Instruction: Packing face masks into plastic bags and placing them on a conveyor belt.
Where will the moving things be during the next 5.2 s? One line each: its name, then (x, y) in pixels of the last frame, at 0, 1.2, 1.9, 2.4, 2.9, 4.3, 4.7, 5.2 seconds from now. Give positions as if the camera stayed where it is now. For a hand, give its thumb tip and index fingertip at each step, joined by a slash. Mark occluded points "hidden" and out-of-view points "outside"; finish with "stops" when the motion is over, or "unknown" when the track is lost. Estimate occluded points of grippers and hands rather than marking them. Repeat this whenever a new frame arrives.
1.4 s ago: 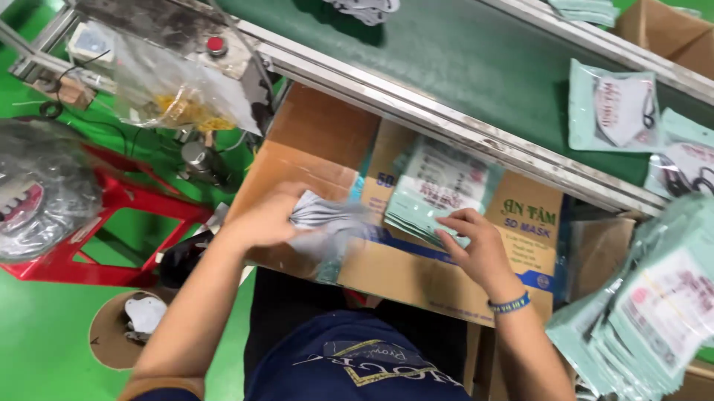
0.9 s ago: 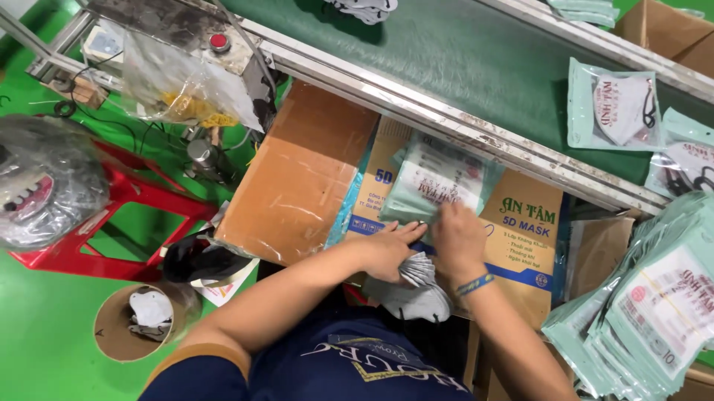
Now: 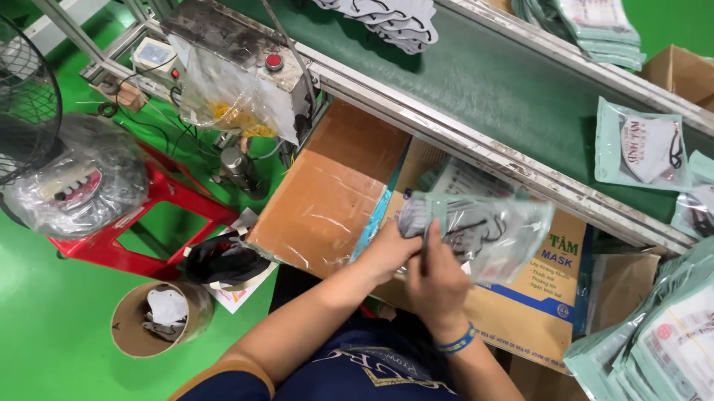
stack of grey face masks: (452, 225) (451, 299) (493, 301) (544, 224) (632, 139) stops
mint green plastic mask bag: (489, 236) (457, 288) (496, 289) (550, 213) (623, 136) stops
stack of grey face masks: (388, 20) (388, 20) (388, 20) (388, 20) (442, 54) (357, 240) (352, 266) (394, 274)
left hand: (430, 237)/(434, 229) (440, 263)/(431, 254) (475, 281)/(478, 248) (530, 171)/(526, 164) (406, 87)/(428, 56) (351, 268)/(363, 207) (353, 272)/(357, 242) (366, 300)/(380, 249)
right hand: (421, 252)/(435, 221) (503, 276)/(503, 266) (532, 285)/(532, 274) unknown

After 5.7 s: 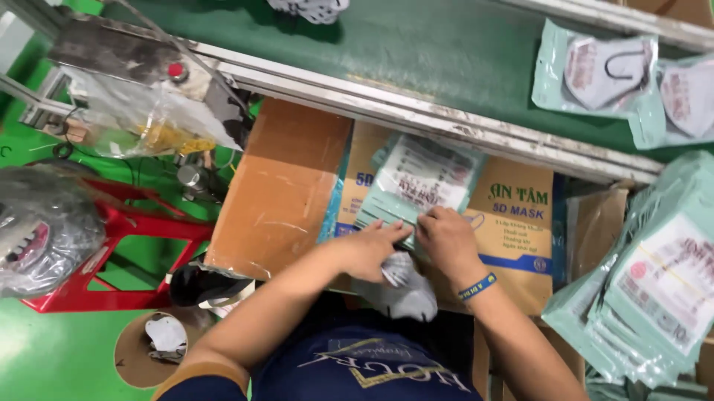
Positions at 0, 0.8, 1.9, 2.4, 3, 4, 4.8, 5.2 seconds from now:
stack of grey face masks: (399, 290) (418, 210) (419, 296) (629, 83) stops
mint green plastic mask bag: (424, 184) (435, 220) (422, 286) (614, 91) stops
stack of grey face masks: (309, 9) (309, 9) (309, 9) (309, 9) (309, 2) (315, 225) (345, 236) (306, 243)
left hand: (391, 288)/(401, 262) (393, 225)/(392, 214) (389, 275)/(388, 263) (426, 20)/outside (335, 17)/outside (317, 250)/(310, 193) (323, 275)/(312, 207) (299, 254)/(316, 228)
right hand: (420, 230)/(421, 223) (391, 234)/(398, 197) (442, 274)/(436, 263) unknown

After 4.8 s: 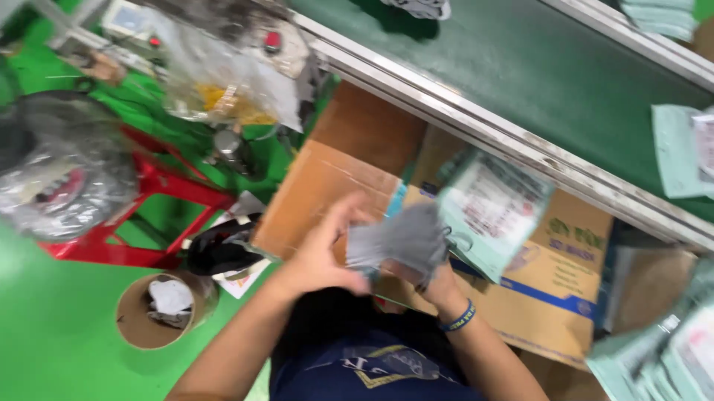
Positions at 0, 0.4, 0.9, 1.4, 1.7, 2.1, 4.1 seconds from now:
stack of grey face masks: (398, 243) (365, 245) (431, 308) (459, 226) (465, 287) hidden (648, 115)
mint green plastic mask bag: (494, 212) (494, 212) (492, 212) (492, 243) (457, 290) (464, 322) (637, 115)
stack of grey face masks: (422, 8) (422, 8) (422, 8) (422, 8) (422, 8) hidden outside
left hand: (373, 280)/(371, 208) (350, 253)/(366, 229) (421, 298)/(431, 283) (427, 232)/(434, 220) (427, 300)/(440, 272) (423, 329)/(429, 307) (372, 19)/outside
right hand: (388, 263)/(385, 247) (457, 255)/(459, 242) (463, 233)/(458, 220) (448, 244)/(460, 209) (417, 333)/(409, 295) (455, 319)/(447, 299) unknown

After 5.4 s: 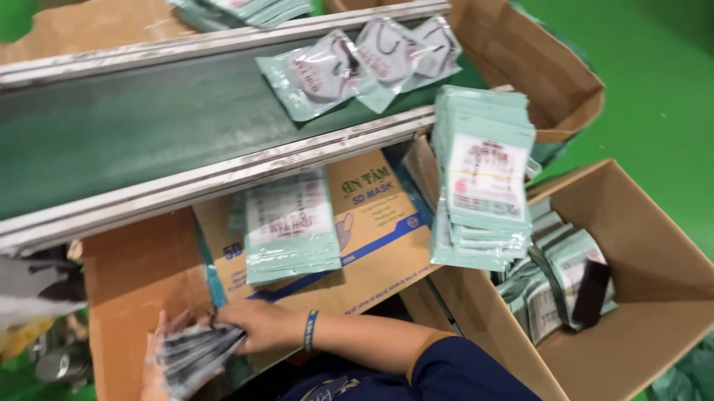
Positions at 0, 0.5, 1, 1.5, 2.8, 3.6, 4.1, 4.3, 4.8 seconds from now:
stack of grey face masks: (199, 354) (211, 327) outside (312, 321) (318, 338) (314, 231) (277, 81) stops
mint green plastic mask bag: (290, 221) (290, 221) (290, 221) (280, 217) (315, 329) (308, 217) (275, 88) stops
stack of grey face masks: outside outside outside outside outside outside (48, 127) (52, 115) (223, 225)
left hand: (160, 332)/(191, 320) (216, 338)/(195, 310) (198, 397)/(207, 357) (310, 318)/(308, 290) (314, 327)/(310, 308) (258, 209)/(252, 204) (97, 130)/(95, 108) (103, 104)/(98, 86) (205, 274)/(143, 217)
right hand: (231, 353)/(214, 325) (238, 334)/(224, 310) (285, 315)/(267, 292) (303, 255)/(300, 243) (295, 333)/(279, 320) (404, 232)/(400, 224) (403, 175)/(399, 172) (347, 198)/(342, 189) (274, 237)/(264, 214)

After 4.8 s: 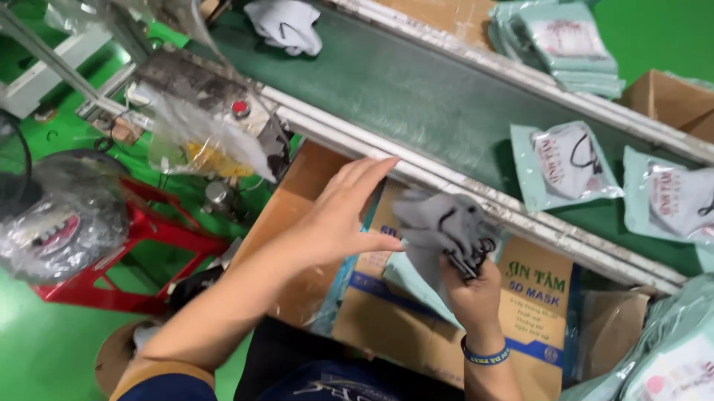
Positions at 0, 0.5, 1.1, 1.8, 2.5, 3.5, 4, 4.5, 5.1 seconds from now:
stack of grey face masks: (444, 232) (340, 293) (336, 296) (374, 310) (396, 360) (418, 285) (422, 307) (412, 367) (407, 349)
mint green plastic mask bag: (418, 278) (418, 278) (418, 278) (418, 278) (448, 262) (444, 269) (400, 321) (410, 354) (407, 331)
left hand: (403, 251)/(404, 181) (329, 299)/(341, 259) (335, 313)/(344, 264) (345, 332)/(359, 283) (399, 355)/(416, 331) (403, 292)/(412, 277) (406, 318)/(421, 320) (403, 349)/(410, 326) (400, 326)/(397, 308)
right hand: (438, 262)/(447, 240) (347, 327)/(364, 272) (345, 314)/(348, 275) (377, 337)/(382, 307) (439, 283)/(435, 269) (412, 303)/(422, 273) (387, 347)/(399, 300) (427, 330)/(426, 320) (428, 316)/(426, 316)

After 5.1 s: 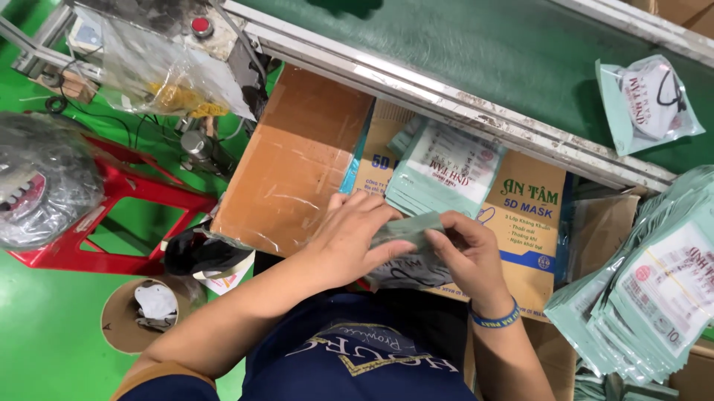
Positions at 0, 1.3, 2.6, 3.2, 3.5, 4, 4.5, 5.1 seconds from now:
stack of grey face masks: (411, 267) (638, 49) stops
mint green plastic mask bag: (411, 247) (622, 50) stops
stack of grey face masks: hidden outside (322, 197) (342, 213) (368, 214) (374, 245) (404, 269) (393, 201)
mint green plastic mask bag: (444, 169) (444, 169) (444, 169) (444, 169) (444, 169) (444, 169) (443, 168) (458, 201)
left hand: (402, 246)/(398, 230) outside (317, 219)/(307, 168) (332, 225)/(326, 185) (339, 246)/(349, 211) (360, 244)/(377, 210) (406, 259)/(411, 236) (391, 205)/(398, 194)
right hand: (428, 236)/(426, 236) (561, 236)/(561, 228) (335, 248)/(344, 176) (340, 226)/(342, 200) (362, 236)/(355, 224) (435, 212)/(433, 201) (444, 196)/(447, 184) (423, 210)/(421, 188)

